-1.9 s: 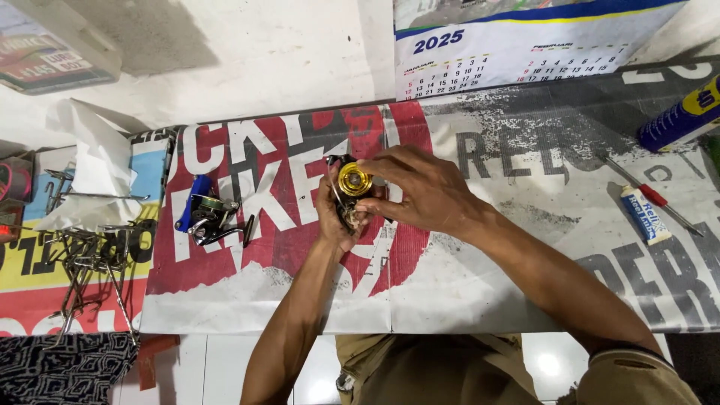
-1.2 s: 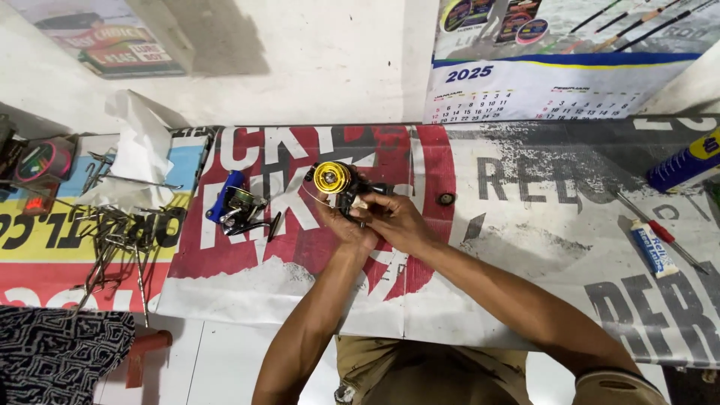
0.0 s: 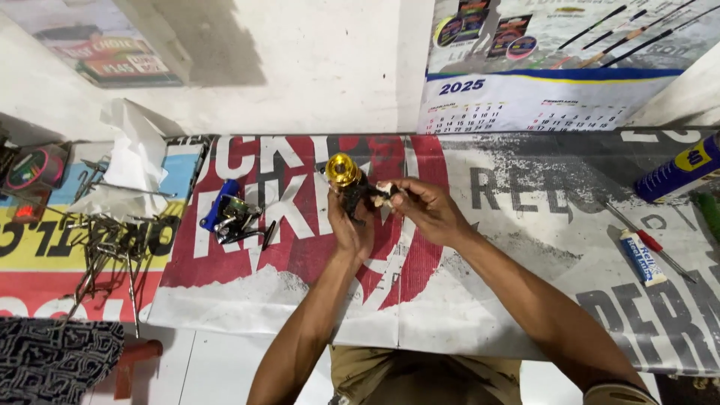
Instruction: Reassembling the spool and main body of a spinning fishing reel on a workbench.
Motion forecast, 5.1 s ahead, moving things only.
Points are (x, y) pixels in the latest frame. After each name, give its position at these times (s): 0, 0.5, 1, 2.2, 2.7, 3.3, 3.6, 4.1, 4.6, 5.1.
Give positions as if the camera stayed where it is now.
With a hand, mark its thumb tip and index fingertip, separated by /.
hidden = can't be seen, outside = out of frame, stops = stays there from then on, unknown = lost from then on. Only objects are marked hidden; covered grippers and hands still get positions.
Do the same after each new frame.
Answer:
black spinning reel body: (353, 195) (373, 188) (390, 195) (380, 184) (385, 182) (381, 183) (386, 183) (377, 181) (368, 179) (371, 186)
gold reel spool: (342, 171) (356, 159) (368, 174) (348, 172) (353, 172) (345, 175) (352, 175) (344, 172) (332, 173) (337, 178)
small crumpled tissue wad: (385, 194) (413, 180) (420, 176) (407, 199) (406, 203) (408, 180) (406, 198) (411, 210) (389, 224) (389, 221)
left hand: (336, 188)/(356, 181) (359, 184)/(374, 180) (381, 194)/(380, 176) (370, 191)/(388, 165) (381, 184)/(399, 154) (366, 189)/(377, 162) (378, 187)/(383, 162) (369, 194)/(379, 170) (350, 187)/(386, 169) (356, 191)/(381, 163)
right hand: (396, 197)/(385, 192) (423, 168)/(418, 167) (421, 185)/(413, 167) (409, 205)/(403, 191) (406, 203)/(401, 194) (415, 187)/(401, 172) (406, 201)/(400, 194) (421, 214)/(408, 200) (398, 228)/(386, 220) (398, 222)/(388, 212)

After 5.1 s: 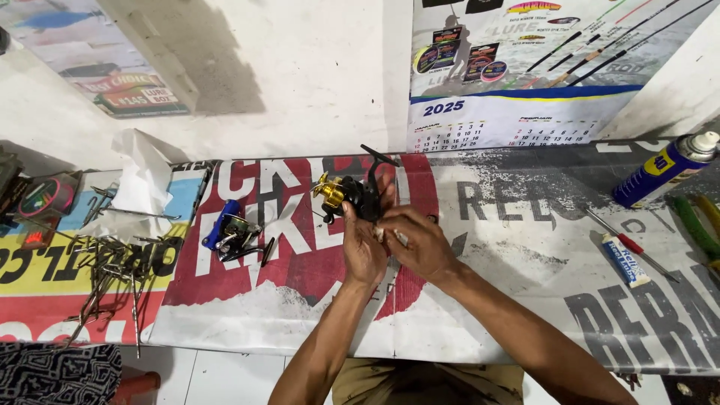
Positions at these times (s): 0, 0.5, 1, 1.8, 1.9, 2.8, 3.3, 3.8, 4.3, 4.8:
small crumpled tissue wad: (379, 232) (375, 204) (377, 200) (375, 195) (378, 194) (386, 199) (368, 217) (365, 179) (374, 188) (380, 197)
left hand: (347, 204)/(369, 179) (351, 207)/(371, 177) (343, 208)/(361, 176) (371, 214)/(372, 183) (371, 210)/(374, 181) (339, 202)/(362, 175) (345, 201)/(361, 175) (340, 206)/(359, 184) (335, 207)/(355, 185) (342, 211)/(356, 190)
right hand: (388, 233)/(377, 224) (381, 217)/(377, 213) (390, 203)/(377, 194) (384, 210)/(374, 206) (387, 207)/(374, 203) (398, 211)/(387, 201) (378, 235)/(365, 223) (379, 204)/(367, 194) (381, 214)/(369, 198) (394, 203)/(384, 188)

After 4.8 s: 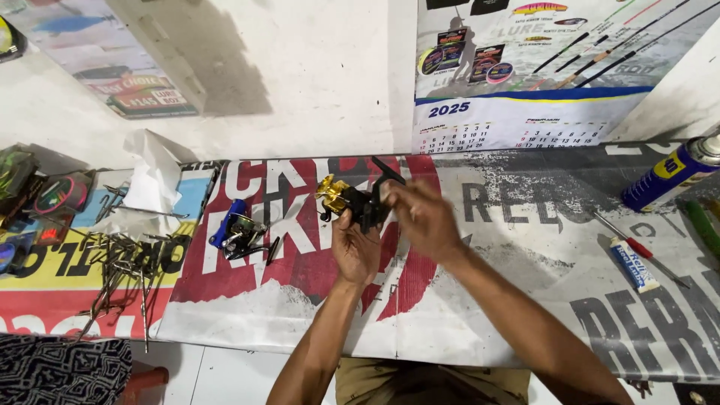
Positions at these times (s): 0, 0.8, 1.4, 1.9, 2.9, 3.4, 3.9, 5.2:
black spinning reel body: (362, 206) (360, 215) (368, 219) (375, 222) (380, 199) (375, 206) (398, 199) (410, 202)
gold reel spool: (332, 194) (347, 185) (361, 189) (373, 195) (354, 178) (361, 179) (397, 173) (407, 179)
small crumpled tissue wad: (384, 199) (396, 216) (410, 212) (416, 221) (398, 219) hidden hidden hidden
left hand: (346, 212)/(361, 191) (359, 217)/(368, 213) (357, 219)/(365, 212) (371, 230)/(381, 219) (363, 197)/(384, 194) (357, 202)/(377, 208) (360, 203)/(374, 186) (407, 215)/(422, 204)
right hand: (398, 205)/(388, 190) (402, 214)/(382, 207) (417, 212)/(402, 209) (425, 220)/(414, 227) (399, 232)/(393, 223) (420, 226)/(435, 184) (428, 223)/(417, 240) (416, 240)/(403, 249)

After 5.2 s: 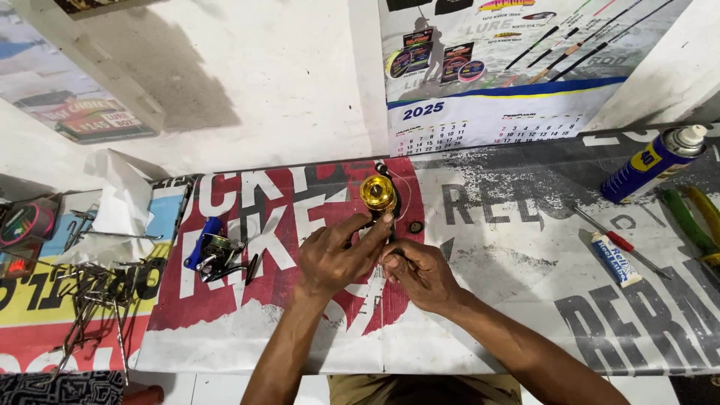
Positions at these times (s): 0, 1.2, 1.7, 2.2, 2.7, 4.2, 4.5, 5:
black spinning reel body: (382, 217) (367, 204) (348, 209) (351, 207) (348, 209) (349, 211) (352, 214) (351, 227)
gold reel spool: (378, 194) (359, 180) (342, 179) (348, 169) (348, 179) (347, 181) (352, 183) (357, 197)
left hand: (379, 232)/(393, 221) (354, 188)/(364, 197) (326, 199)/(354, 211) (338, 195)/(351, 185) (339, 193)/(348, 191) (341, 176)/(352, 194) (345, 183)/(350, 204) (335, 200)/(354, 214)
right hand: (392, 256)/(379, 266) (427, 269)/(421, 235) (376, 291)/(376, 329) (363, 180)/(342, 162) (360, 196)/(355, 174) (358, 194)/(357, 175) (363, 198)/(364, 179) (363, 210)/(356, 191)

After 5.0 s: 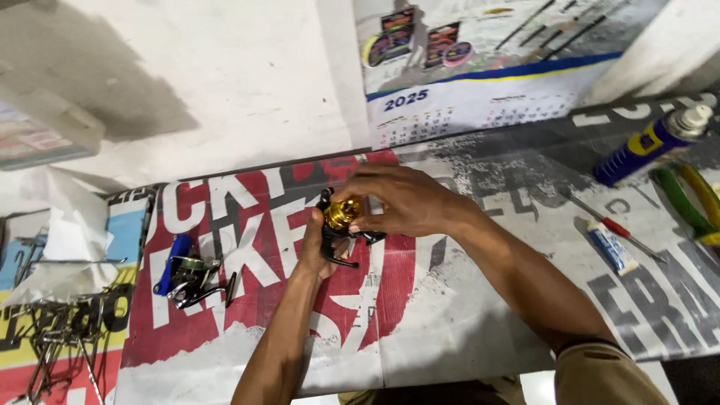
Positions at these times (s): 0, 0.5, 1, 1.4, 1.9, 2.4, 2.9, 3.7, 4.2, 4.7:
black spinning reel body: (336, 234) (331, 235) (329, 237) (336, 232) (318, 224) (324, 225) (339, 228) (335, 229) (342, 235) (344, 227)
gold reel spool: (342, 213) (343, 209) (342, 208) (343, 215) (392, 182) (389, 214) stops
left hand: (317, 206)/(339, 218) (315, 214)/(333, 213) (312, 212)/(327, 221) (318, 220)/(335, 216) (287, 210)/(327, 201) (293, 218)/(337, 200) (330, 215)/(338, 203) (322, 218)/(341, 200) (325, 216)/(348, 217) (331, 221)/(335, 206)
right hand: (350, 225)/(340, 204) (349, 224)/(353, 200) (340, 234)/(354, 202) (350, 234)/(348, 201) (401, 193)/(396, 163) (390, 219)/(381, 176) (347, 229)/(335, 213) (346, 233)/(336, 222) (349, 238)/(339, 227) (356, 225)/(346, 215)

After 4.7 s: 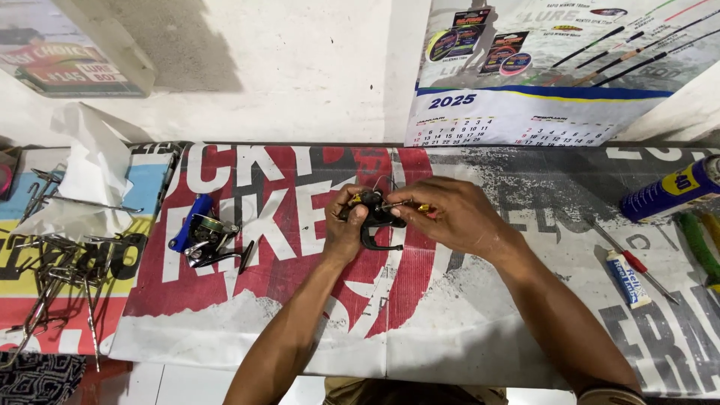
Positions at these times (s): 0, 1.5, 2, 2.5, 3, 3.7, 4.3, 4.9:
black spinning reel body: (376, 213) (290, 180) (257, 181) (294, 182) (285, 182) (289, 182) (300, 184) (312, 189)
small crumpled tissue wad: hidden (315, 214) (296, 213) (317, 215) (308, 213) (312, 213) (321, 218) (323, 222)
left hand: (366, 205)/(369, 191) (260, 176)/(292, 172) (224, 187)/(260, 175) (267, 177)/(297, 182) (257, 178)/(287, 180) (262, 177)/(290, 179) (275, 176)/(304, 182) (289, 175)/(312, 183)
right hand: (399, 211)/(390, 200) (381, 225)/(376, 220) (312, 239)/(319, 236) (373, 186)/(371, 182) (369, 191)/(367, 185) (369, 192)/(367, 190) (368, 196)/(371, 195) (376, 193)/(374, 186)

